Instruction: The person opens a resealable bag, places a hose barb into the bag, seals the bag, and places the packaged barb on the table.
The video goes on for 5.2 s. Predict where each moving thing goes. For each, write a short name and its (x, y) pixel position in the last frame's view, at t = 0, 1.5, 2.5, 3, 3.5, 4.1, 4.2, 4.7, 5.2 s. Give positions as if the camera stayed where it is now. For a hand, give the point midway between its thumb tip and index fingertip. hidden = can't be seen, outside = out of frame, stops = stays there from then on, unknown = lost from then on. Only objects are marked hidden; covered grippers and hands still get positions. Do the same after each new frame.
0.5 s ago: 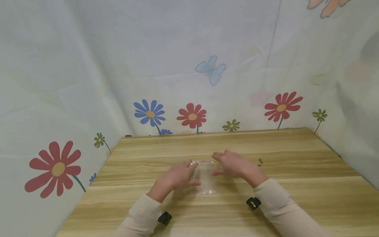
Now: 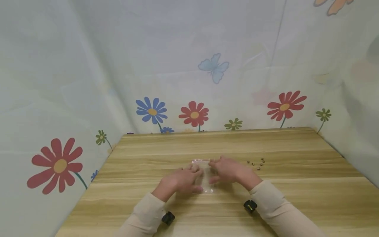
left hand: (200, 178) (202, 182) (196, 176) (197, 169) (199, 169) (198, 176) stops
right hand: (205, 172) (211, 181) (218, 181) (216, 176) (218, 165) (216, 167) (215, 168) (213, 169) (207, 163)

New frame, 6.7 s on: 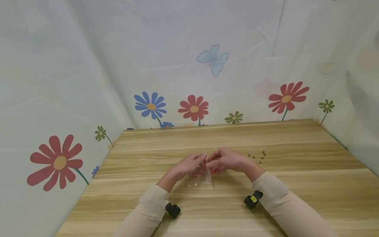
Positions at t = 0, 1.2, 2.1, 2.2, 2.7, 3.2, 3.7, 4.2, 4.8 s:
clear resealable plastic bag: (201, 174) (201, 174) (201, 174) (201, 174) (202, 173) (204, 171) (205, 170) (205, 167) (206, 167)
right hand: (204, 163) (204, 164) (203, 166) (204, 166) (208, 164) (214, 161) (214, 159) stops

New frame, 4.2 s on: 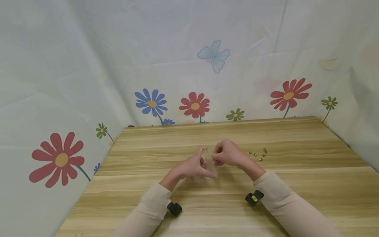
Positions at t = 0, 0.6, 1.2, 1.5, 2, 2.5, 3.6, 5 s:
right hand: (211, 157) (213, 156) (215, 157) (216, 157) (216, 157) (216, 158) (216, 157) (238, 145)

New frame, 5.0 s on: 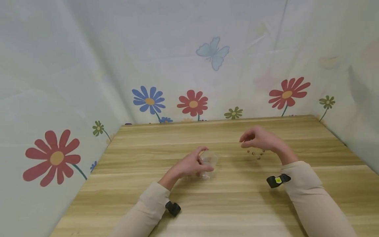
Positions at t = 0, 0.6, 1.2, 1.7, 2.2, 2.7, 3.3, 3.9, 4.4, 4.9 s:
small metal hose barb: (264, 151) (264, 151) (263, 151) (263, 150) (262, 150) (260, 149) (245, 144) (228, 148) (216, 153) (213, 156)
right hand: (236, 144) (246, 146) (255, 147) (256, 149) (256, 150) (255, 148) (239, 144) (223, 148) (212, 153) (209, 156)

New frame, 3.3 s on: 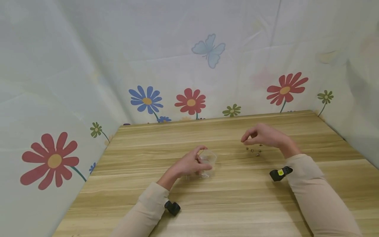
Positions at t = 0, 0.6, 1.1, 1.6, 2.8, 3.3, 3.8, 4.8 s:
small metal hose barb: (243, 142) (226, 147) (214, 152) (211, 155) hidden hidden hidden hidden
right hand: (238, 142) (221, 146) (210, 151) (207, 155) (215, 149) (227, 144) (238, 142) (252, 142)

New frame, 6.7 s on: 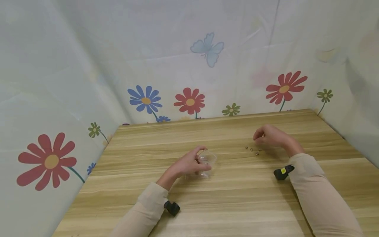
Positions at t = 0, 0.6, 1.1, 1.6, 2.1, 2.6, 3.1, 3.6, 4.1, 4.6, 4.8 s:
small metal hose barb: (255, 140) (241, 136) (229, 141) (219, 147) (213, 153) (210, 155) (209, 156) (209, 156) hidden hidden hidden
right hand: (249, 140) (237, 136) (224, 141) (215, 148) (209, 152) (205, 154) (205, 155) (205, 156) (209, 154) (226, 144) (234, 142)

